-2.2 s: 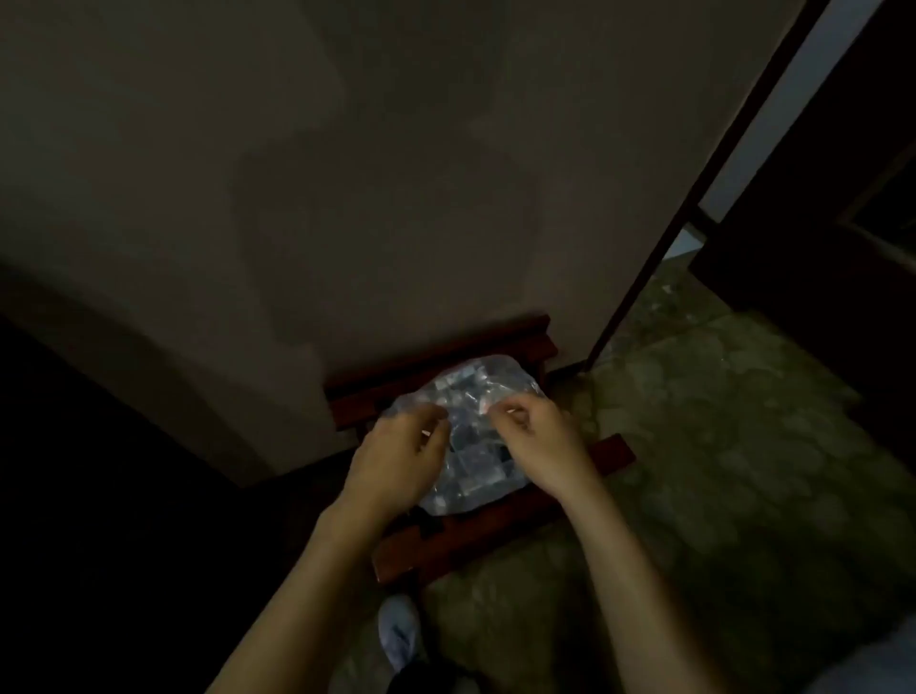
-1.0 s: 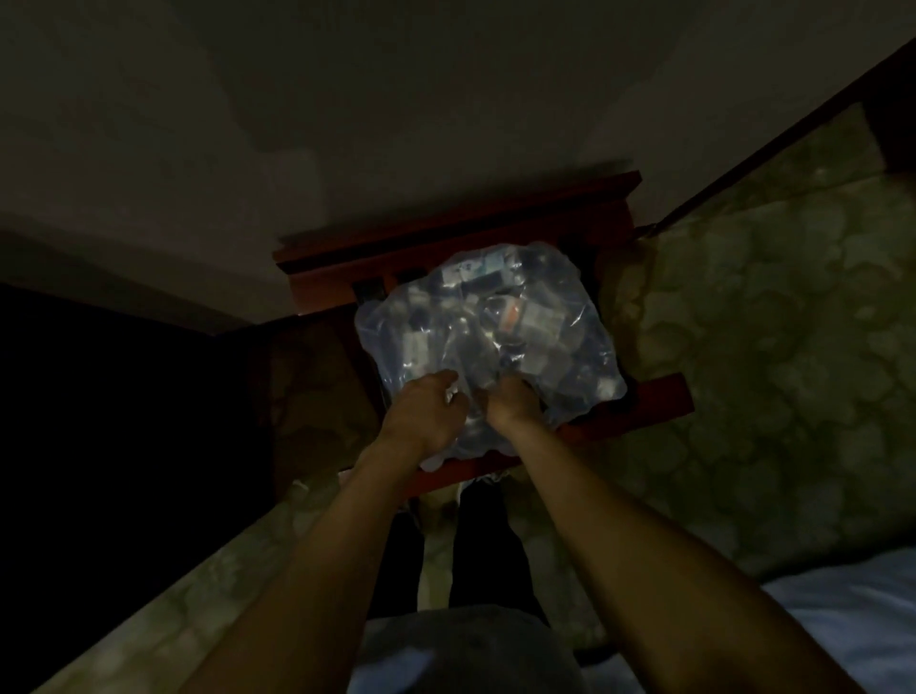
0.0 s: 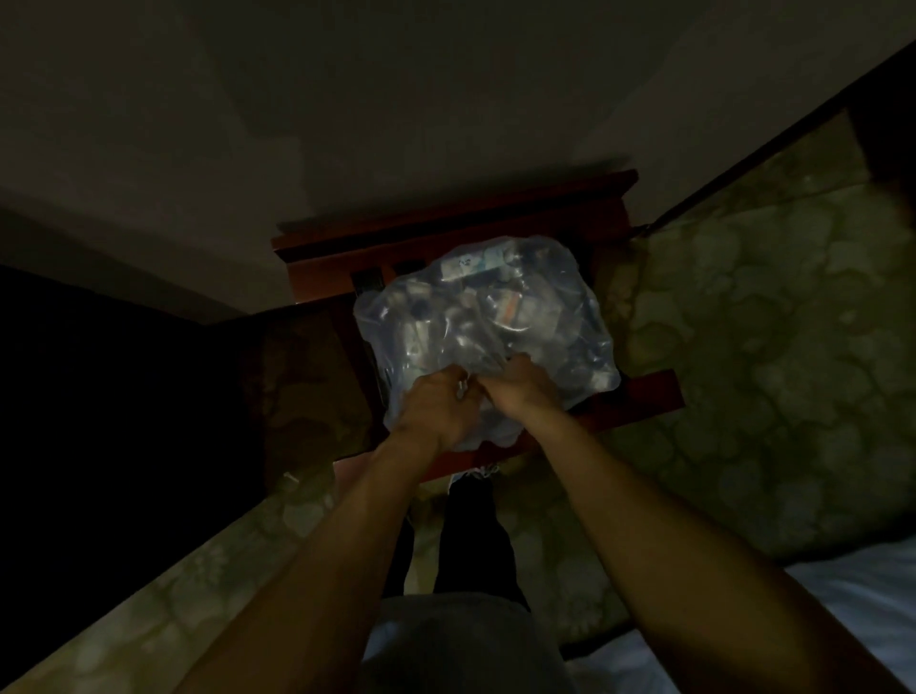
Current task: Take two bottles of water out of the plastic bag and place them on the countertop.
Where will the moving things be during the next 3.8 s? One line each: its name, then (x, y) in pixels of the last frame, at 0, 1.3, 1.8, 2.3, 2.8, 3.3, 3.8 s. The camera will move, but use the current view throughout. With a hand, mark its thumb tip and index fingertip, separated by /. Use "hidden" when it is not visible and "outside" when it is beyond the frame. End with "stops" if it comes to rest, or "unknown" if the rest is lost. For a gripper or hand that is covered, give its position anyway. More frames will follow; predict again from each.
plastic bag of water bottles: (487, 332) (498, 335) (502, 335) (498, 333) (457, 403) stops
white-capped water bottle: hidden (365, 338) (364, 370) (408, 360) (367, 308) (134, 130) hidden
white-capped water bottle: hidden hidden hidden hidden (465, 339) (304, 43) hidden
left hand: (475, 380)/(470, 379) (370, 321)/(390, 333) (362, 372)/(372, 359) (403, 355)/(418, 358) (381, 295)/(380, 300) (158, 157)/(214, 146) unknown
right hand: (470, 366)/(495, 370) (451, 381)/(452, 380) (413, 389)/(437, 386) (453, 350)/(464, 354) (432, 308)/(472, 318) (354, 71)/(388, 120) unknown

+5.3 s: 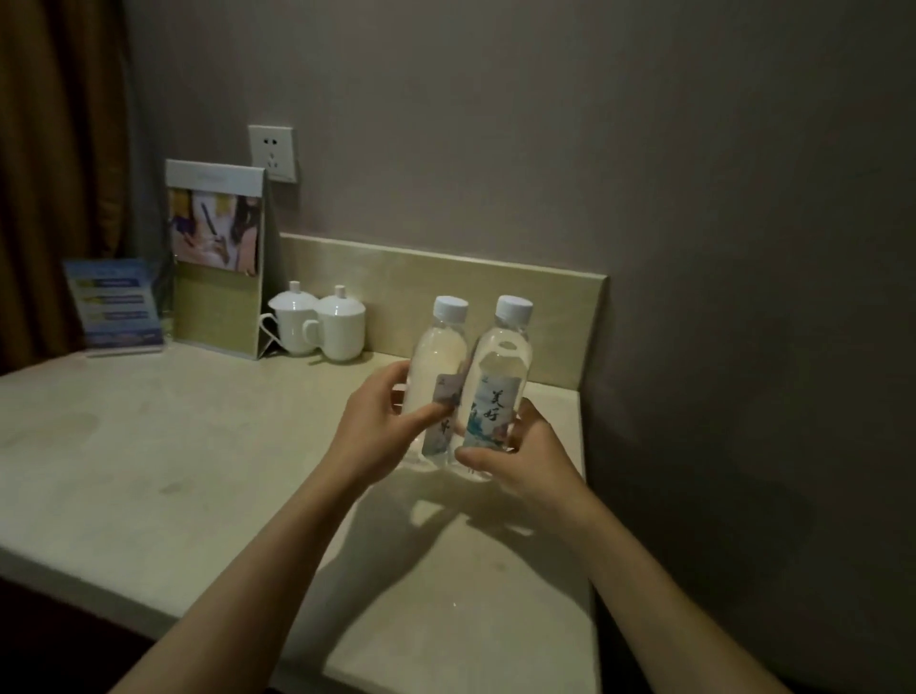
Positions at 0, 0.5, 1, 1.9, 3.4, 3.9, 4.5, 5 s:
white-capped water bottle: (435, 384) (372, 356) (337, 331) (355, 327) (367, 307) stops
white-capped water bottle: (495, 389) (423, 357) (384, 339) (397, 335) (406, 314) stops
left hand: (452, 399)/(430, 361) (382, 373)/(382, 343) (358, 355)/(362, 322) (378, 368)/(363, 353) (380, 344)/(364, 345) stops
right hand: (454, 453)/(484, 403) (400, 408)/(431, 373) (378, 387)/(410, 361) (392, 378)/(423, 368) (396, 351)/(425, 345) stops

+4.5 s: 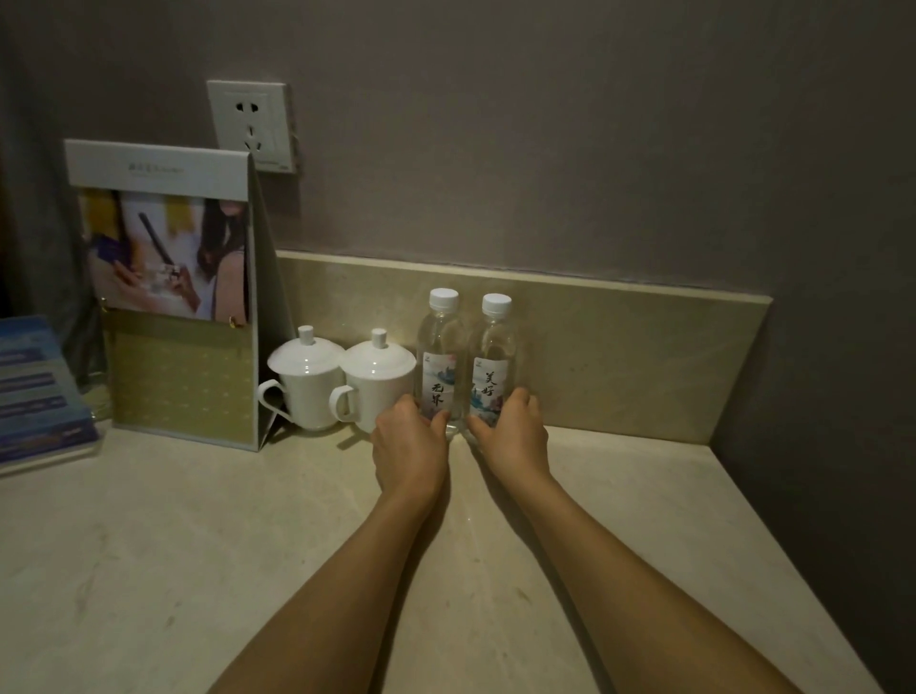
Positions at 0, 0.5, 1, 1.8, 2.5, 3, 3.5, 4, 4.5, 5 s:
white-capped water bottle: (439, 363) (439, 363) (437, 360) (463, 385) hidden hidden hidden hidden hidden hidden
white-capped water bottle: (491, 368) (491, 367) (491, 365) (516, 391) hidden hidden hidden hidden hidden hidden
left hand: (442, 407)/(428, 416) (441, 407)/(428, 417) (442, 409)/(431, 416) (719, 405)/(740, 441) outside outside outside outside outside outside
right hand: (468, 413)/(503, 401) (470, 412)/(500, 400) (467, 415)/(497, 404) (789, 444)/(782, 440) outside outside outside outside outside outside

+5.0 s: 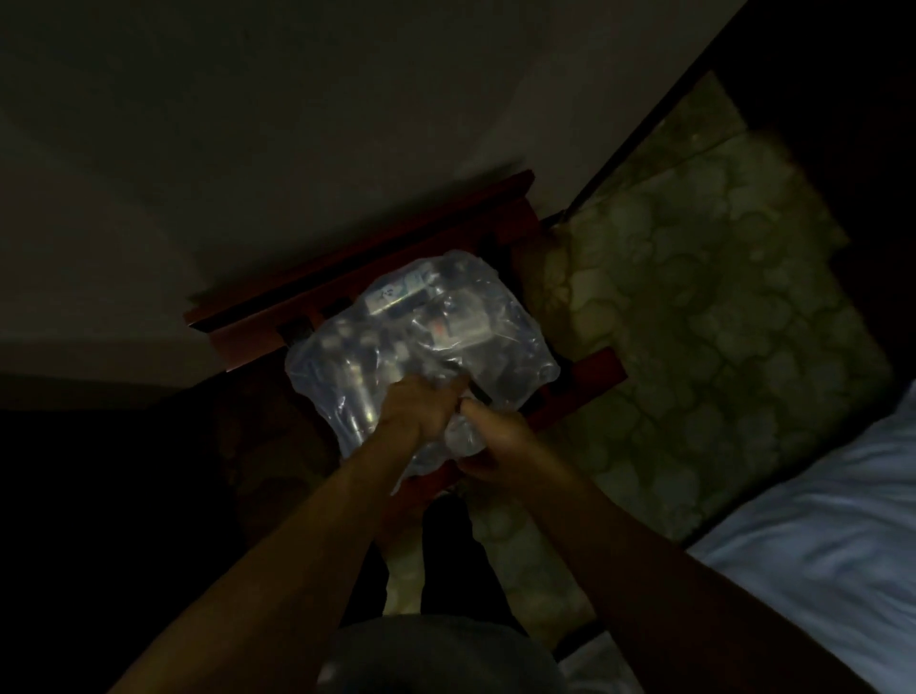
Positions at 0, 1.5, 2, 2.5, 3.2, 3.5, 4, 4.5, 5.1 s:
white-capped water bottle: (462, 434) (386, 473) (384, 475) (378, 483) (259, 372) (18, 331) hidden hidden hidden
white-capped water bottle: hidden hidden hidden hidden (348, 355) (122, 296) hidden hidden hidden
left hand: (466, 367)/(455, 404) (405, 446)/(390, 474) (403, 450)/(387, 473) (406, 454)/(382, 484) (298, 397)/(259, 361) (115, 414)/(26, 299) unknown
right hand: (453, 399)/(452, 410) (423, 374)/(409, 338) (402, 365)/(400, 338) (450, 400)/(426, 371) (307, 308)/(369, 293) (23, 157)/(214, 151) unknown

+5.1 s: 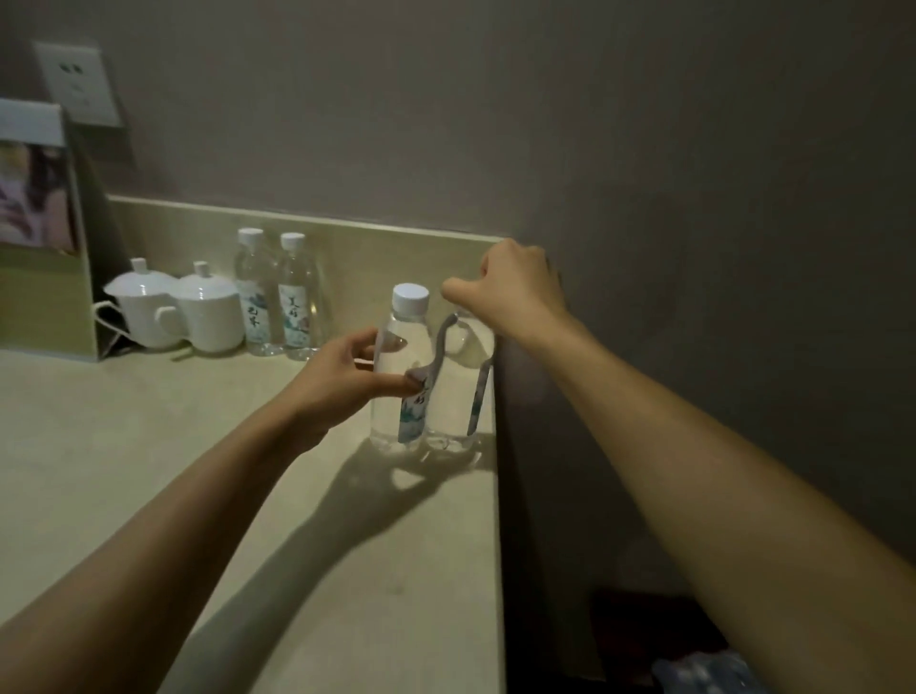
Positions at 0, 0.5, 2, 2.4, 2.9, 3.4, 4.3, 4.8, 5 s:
white-capped water bottle: (404, 372) (384, 372) (330, 316) (331, 313) (333, 304) (336, 301) (343, 301) (337, 298) (335, 296)
white-capped water bottle: (461, 379) (437, 371) (373, 323) (377, 318) (373, 308) stops
left hand: (418, 386)/(416, 341) (410, 395)/(390, 335) (344, 348)/(335, 326) (345, 365)/(325, 339) (342, 351)/(322, 332) (343, 348)/(326, 345) (339, 349)/(330, 342) (356, 349)/(335, 344) (380, 353)/(355, 352)
right hand: (452, 283)/(489, 294) (414, 306)/(439, 330) (350, 363)/(388, 346) (359, 362)/(393, 343) (356, 349)/(387, 335) (354, 346)/(388, 333) (360, 343)/(392, 332) (363, 345)/(400, 336) (380, 347)/(417, 340)

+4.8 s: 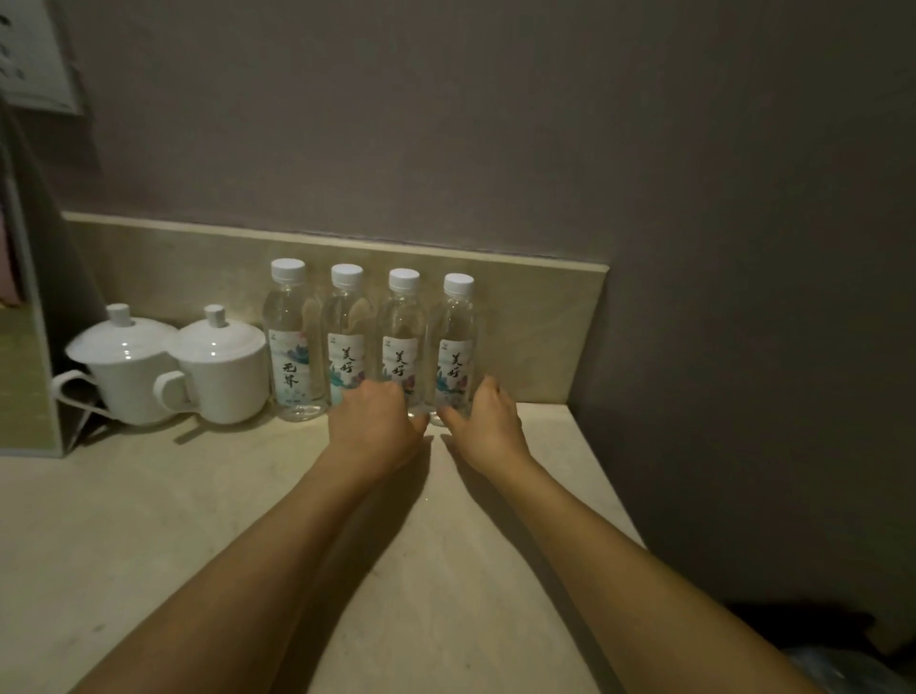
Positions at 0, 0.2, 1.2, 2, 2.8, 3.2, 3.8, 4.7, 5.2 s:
plastic bag of water bottles: (844, 673) (844, 673) (844, 673) (844, 673) outside outside outside outside outside
left hand: (426, 406)/(392, 399) (467, 414)/(428, 412) outside outside outside outside outside outside outside
right hand: (440, 403)/(477, 385) (472, 409)/(505, 393) outside outside outside outside outside outside outside

